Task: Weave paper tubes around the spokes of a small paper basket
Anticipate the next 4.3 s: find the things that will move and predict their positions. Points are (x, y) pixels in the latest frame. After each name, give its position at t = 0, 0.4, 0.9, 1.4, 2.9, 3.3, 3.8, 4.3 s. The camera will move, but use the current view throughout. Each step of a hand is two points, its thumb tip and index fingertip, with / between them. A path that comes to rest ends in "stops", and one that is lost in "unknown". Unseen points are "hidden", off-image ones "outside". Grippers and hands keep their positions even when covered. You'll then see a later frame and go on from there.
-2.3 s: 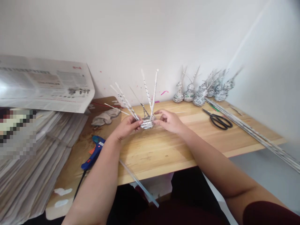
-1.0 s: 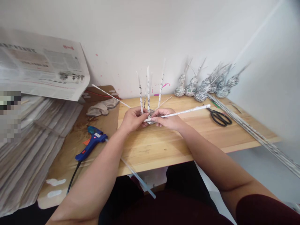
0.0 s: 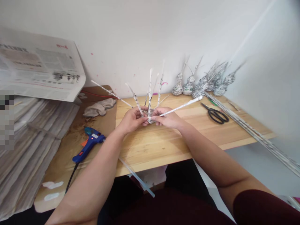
small woven paper basket with spokes: (150, 118) (150, 118) (150, 117) (151, 116) (152, 109) (149, 103) (151, 106) (153, 111)
left hand: (151, 119)/(148, 110) (151, 118)/(149, 110) (153, 117)/(149, 112) (153, 116)/(150, 115) (151, 114)/(147, 113) (147, 111)/(145, 111) (151, 115)/(151, 116) (152, 117)/(150, 118)
right hand: (150, 118)/(153, 118) (150, 118)/(153, 118) (151, 117)/(154, 117) (151, 116)/(155, 116) (159, 103)/(159, 103) (157, 111)/(157, 102) (157, 106)/(156, 101) (158, 106)/(154, 106)

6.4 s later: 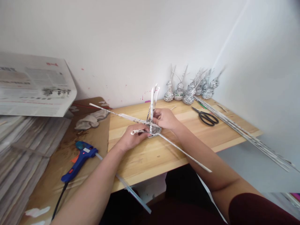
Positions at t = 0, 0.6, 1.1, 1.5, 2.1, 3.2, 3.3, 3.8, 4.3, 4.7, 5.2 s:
small woven paper basket with spokes: (154, 129) (153, 128) (154, 128) (153, 128) (151, 124) (147, 122) (147, 122) (147, 122) (148, 122) (147, 122) (144, 122)
left hand: (151, 134)/(150, 134) (150, 133)/(149, 133) (151, 134)/(150, 133) (151, 134)/(150, 134) (148, 131)/(146, 132) (145, 129)/(143, 128) (145, 129)/(144, 128) (147, 128)/(143, 128) (148, 129)/(145, 129) (147, 128)/(145, 129) (144, 122)/(140, 121)
right hand: (151, 119)/(150, 118) (154, 120)/(151, 119) (152, 121)/(151, 120) (151, 118)/(151, 119) (155, 112)/(153, 112) unknown

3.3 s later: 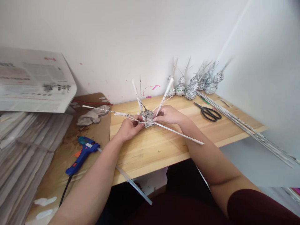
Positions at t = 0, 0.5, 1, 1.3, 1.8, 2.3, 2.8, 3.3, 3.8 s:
left hand: (146, 125)/(145, 123) (148, 124)/(144, 124) (149, 125)/(146, 125) (148, 124)/(146, 124) (145, 117)/(141, 117) (148, 120)/(143, 120) (147, 120)/(144, 120) (149, 122)/(145, 121) (146, 120)/(142, 119)
right hand: (154, 121)/(153, 120) (153, 121)/(154, 121) (154, 121)/(154, 120) (153, 120)/(152, 118) (147, 123)/(145, 110) (146, 124)/(147, 123) (145, 125)/(147, 124) (146, 125)/(150, 124) (146, 122)/(146, 117)

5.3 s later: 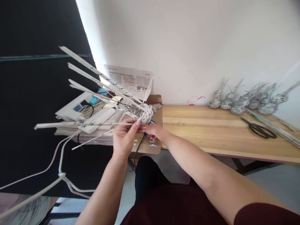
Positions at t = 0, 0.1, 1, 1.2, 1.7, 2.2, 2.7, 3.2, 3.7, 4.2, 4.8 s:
small woven paper basket with spokes: (146, 114) (145, 115) (137, 122) (142, 123) (151, 125) (150, 126) (150, 127) (151, 127) (153, 128) (162, 131) (173, 134)
blue hot glue gun: (151, 124) (152, 124) (160, 127) (176, 125) (189, 146) (187, 149) (185, 151) (185, 150) (186, 151) (206, 139) (199, 134)
left hand: (140, 121)/(137, 121) (139, 123)/(136, 123) (132, 127)/(128, 127) (138, 129)/(134, 128) (151, 137)/(149, 133) (153, 141)/(153, 135) (153, 141)/(156, 137) (153, 141)/(153, 136) (153, 139)/(153, 136) (161, 140)/(159, 138) (172, 143)/(168, 142)

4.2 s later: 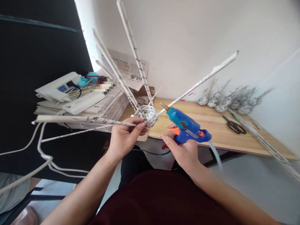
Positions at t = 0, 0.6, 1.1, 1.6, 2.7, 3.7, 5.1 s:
small woven paper basket with spokes: (148, 116) (158, 120) (159, 120) (159, 121) (151, 116) stops
blue hot glue gun: (187, 126) (183, 122) (179, 121) (178, 120) (178, 134) (175, 136) (176, 136)
left hand: (146, 124)/(145, 122) (156, 127)/(154, 127) (159, 133)/(154, 127) (158, 133)/(156, 126) (152, 126)/(145, 122) (150, 123)/(145, 122) (150, 124)/(146, 123)
right hand: (163, 135)/(168, 137) (163, 129)/(170, 137) (162, 129)/(171, 139) (160, 130)/(169, 138) (169, 140)/(167, 140) stops

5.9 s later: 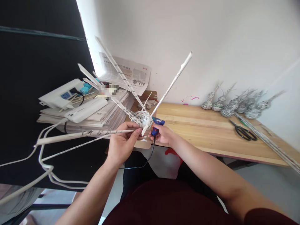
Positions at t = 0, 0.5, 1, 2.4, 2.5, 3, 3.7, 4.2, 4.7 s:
small woven paper basket with spokes: (144, 120) (144, 121) (160, 126) (161, 131) (161, 131) (164, 135) (167, 136) (169, 135) (170, 134)
blue hot glue gun: (157, 124) (154, 123) (150, 121) stops
left hand: (142, 129)/(138, 127) (142, 129)/(139, 128) (159, 135)/(155, 134) (158, 137)/(152, 136) (158, 138)/(152, 137) (163, 144)/(158, 142) (169, 145)/(164, 144) stops
right hand: (152, 124)/(151, 128) (155, 127)/(154, 128) (169, 133)/(164, 132) (173, 134)/(171, 133) (174, 134)/(172, 131) (169, 139)/(167, 138) (170, 139)/(176, 144) (172, 139)/(178, 143) (172, 142)/(176, 142)

